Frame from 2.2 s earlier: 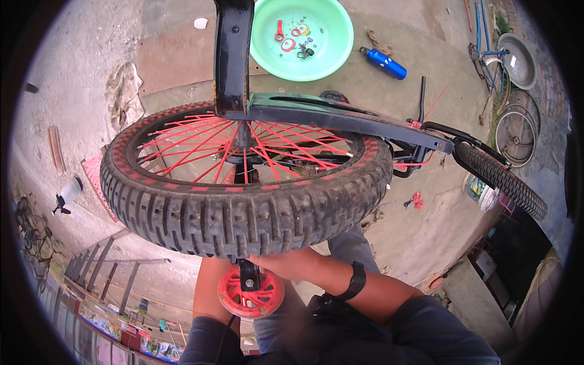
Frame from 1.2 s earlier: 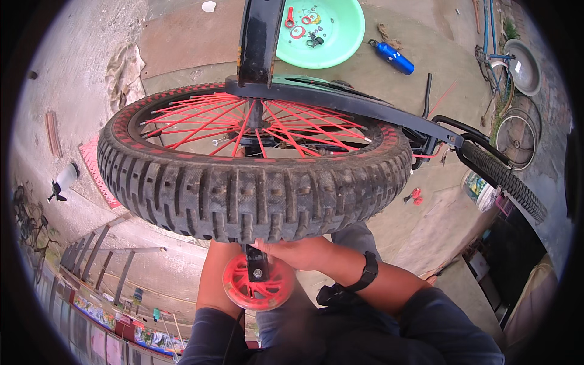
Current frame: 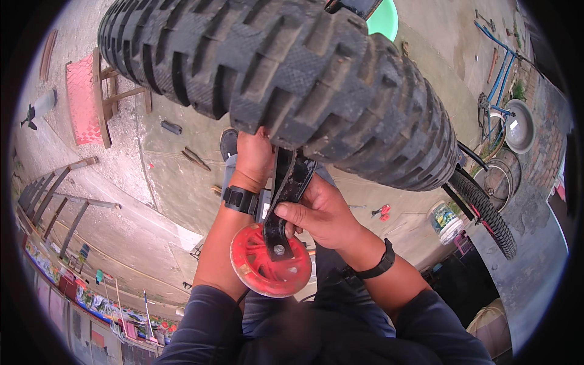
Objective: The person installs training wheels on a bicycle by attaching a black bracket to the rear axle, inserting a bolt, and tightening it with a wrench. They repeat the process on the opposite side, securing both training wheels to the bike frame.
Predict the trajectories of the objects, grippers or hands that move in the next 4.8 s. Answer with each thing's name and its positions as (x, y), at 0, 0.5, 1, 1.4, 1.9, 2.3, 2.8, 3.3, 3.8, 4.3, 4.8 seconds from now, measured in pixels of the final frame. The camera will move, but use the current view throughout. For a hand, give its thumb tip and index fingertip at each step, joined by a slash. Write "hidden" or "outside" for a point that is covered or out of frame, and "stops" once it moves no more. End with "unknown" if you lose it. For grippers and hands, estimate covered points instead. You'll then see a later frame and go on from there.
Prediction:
red training wheel with black bracket: (276, 240) (243, 239) (242, 238) (236, 240) (235, 237) (238, 237) (241, 237) (245, 237) stops
right hand: (281, 206)/(275, 190) (249, 198)/(245, 184) (245, 203)/(243, 193) (242, 203)/(238, 186) (241, 201)/(240, 179) (243, 202)/(243, 176) (245, 203)/(244, 183) (247, 204)/(247, 177) (249, 204)/(250, 186) (253, 202)/(253, 185) (253, 203)/(259, 187)

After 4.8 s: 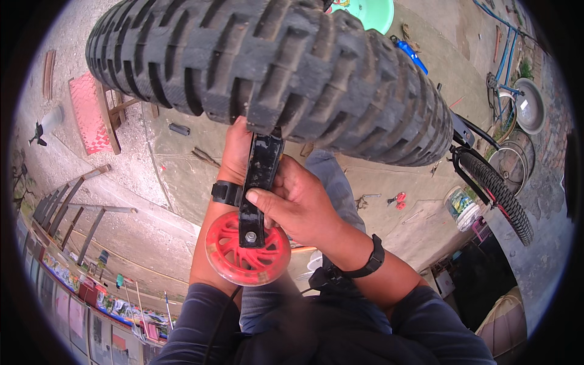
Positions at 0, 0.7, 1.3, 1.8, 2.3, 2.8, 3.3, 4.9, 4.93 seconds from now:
red training wheel with black bracket: (251, 228) (260, 226) (280, 225) (284, 224) (283, 225) (283, 225) (279, 227) (327, 243) (328, 243)
small silver axle nut: hidden hidden (264, 102) (264, 102) (264, 102) (264, 102) hidden (223, 152) (217, 161)
left hand: (255, 109)/(271, 113) (255, 119)/(268, 111) (256, 102)/(267, 106) (255, 98)/(268, 101) (254, 98)/(272, 101) (254, 98)/(271, 99) (252, 104)/(264, 105) (242, 138)/(239, 135) (233, 151)/(230, 148)
right hand: (252, 194)/(258, 178) (259, 193)/(260, 169) (280, 193)/(279, 173) (284, 193)/(280, 167) (284, 193)/(280, 168) (283, 194)/(280, 168) (279, 196)/(281, 180) (328, 215)/(329, 200) (328, 216)/(327, 199)

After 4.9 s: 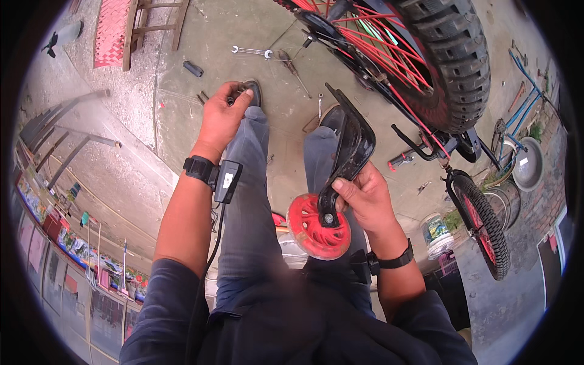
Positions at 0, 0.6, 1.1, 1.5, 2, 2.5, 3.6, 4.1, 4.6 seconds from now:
red training wheel with black bracket: (327, 210) (290, 213) (276, 200) (299, 187) (303, 185) (307, 166) (269, 162) (255, 162) (259, 156)
small silver axle nut: (231, 99) hidden hidden hidden (210, 176) (259, 92) hidden hidden hidden
left hand: (252, 92)/(248, 90) (256, 254)/(260, 255) (293, 303)/(292, 302) (270, 270)/(273, 266) (212, 181)/(216, 167) (258, 94)/(263, 85) (269, 83)/(276, 76) (262, 100)/(269, 89) (265, 98)/(270, 89)
right hand: (336, 179)/(337, 164) (261, 181)/(263, 160) (242, 172)/(244, 155) (274, 158)/(275, 146) (302, 150)/(306, 134) (312, 127)/(314, 119) (276, 124)/(276, 126) (269, 124)/(264, 122) (273, 113)/(264, 119)

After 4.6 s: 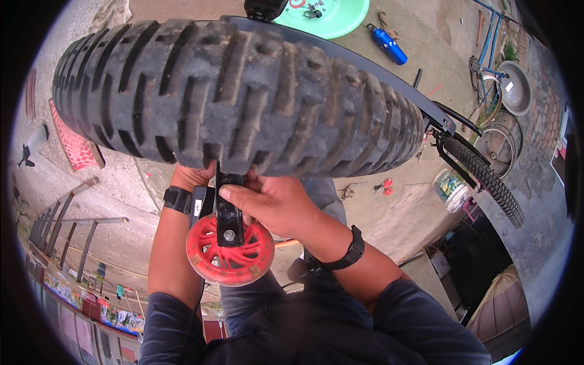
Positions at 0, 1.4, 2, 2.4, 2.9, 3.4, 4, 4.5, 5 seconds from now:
red training wheel with black bracket: (229, 228) (226, 245) (226, 234) (222, 232) (224, 229) stops
left hand: (227, 151)/(229, 139) (222, 150)/(221, 140) (225, 145)/(224, 136) (219, 146)/(219, 136) (220, 143)/(229, 138) (223, 142)/(240, 145) (218, 130)/(244, 143) (219, 124)/(248, 137) (224, 127)/(242, 130)
right hand: (224, 191)/(222, 193) (224, 213)/(220, 193) (226, 202)/(223, 191) (223, 201)/(220, 195) (220, 195)/(214, 186) (222, 192)/(216, 180) (223, 190)/(219, 180) (224, 187)/(220, 184) (223, 190)/(222, 188)

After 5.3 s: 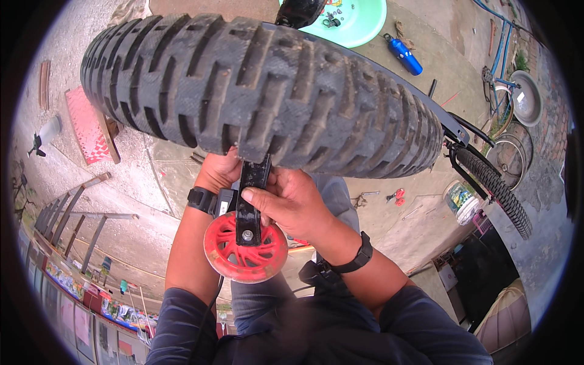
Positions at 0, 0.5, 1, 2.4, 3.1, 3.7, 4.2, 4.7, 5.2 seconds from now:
red training wheel with black bracket: (247, 227) (252, 226) (254, 225) (257, 227) (273, 226) stops
left hand: (245, 131)/(261, 132) (249, 117)/(265, 118) (251, 116)/(265, 116) (245, 118)/(255, 116) (258, 112)/(263, 105) (269, 109)/(271, 105) (261, 110)/(266, 108) (254, 105)/(268, 111) (234, 104)/(241, 103)
right hand: (245, 190)/(247, 192) (252, 192)/(256, 172) (254, 189)/(255, 168) (254, 195)/(257, 171) (270, 191)/(273, 167) stops

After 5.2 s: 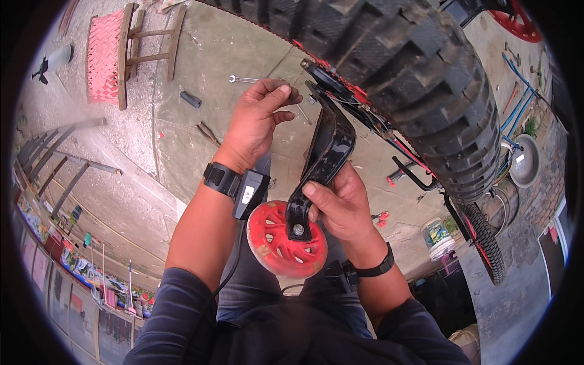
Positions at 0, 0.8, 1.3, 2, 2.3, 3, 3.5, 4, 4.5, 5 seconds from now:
red training wheel with black bracket: (297, 221) (295, 220) (296, 221) (300, 221) (314, 222) (332, 222) (329, 230) (323, 231) (323, 232) (318, 232)
small silver axle nut: (311, 99) (311, 100) (311, 99) (311, 98) (318, 98) (326, 94) stops
left hand: (287, 86)/(292, 87) (302, 94)/(315, 103) (302, 93)/(317, 103) (301, 95)/(316, 104) (311, 98)/(325, 106) (324, 92)/(339, 105) (331, 100)/(337, 104) stops
right hand: (306, 185)/(310, 164) (305, 185)/(306, 173) (305, 184)/(307, 179) (309, 183)/(312, 164) (323, 184)/(323, 155) (341, 186)/(342, 150) (339, 196)/(346, 159) (336, 199)/(343, 162) (334, 200)/(343, 165) (334, 202)/(338, 161)

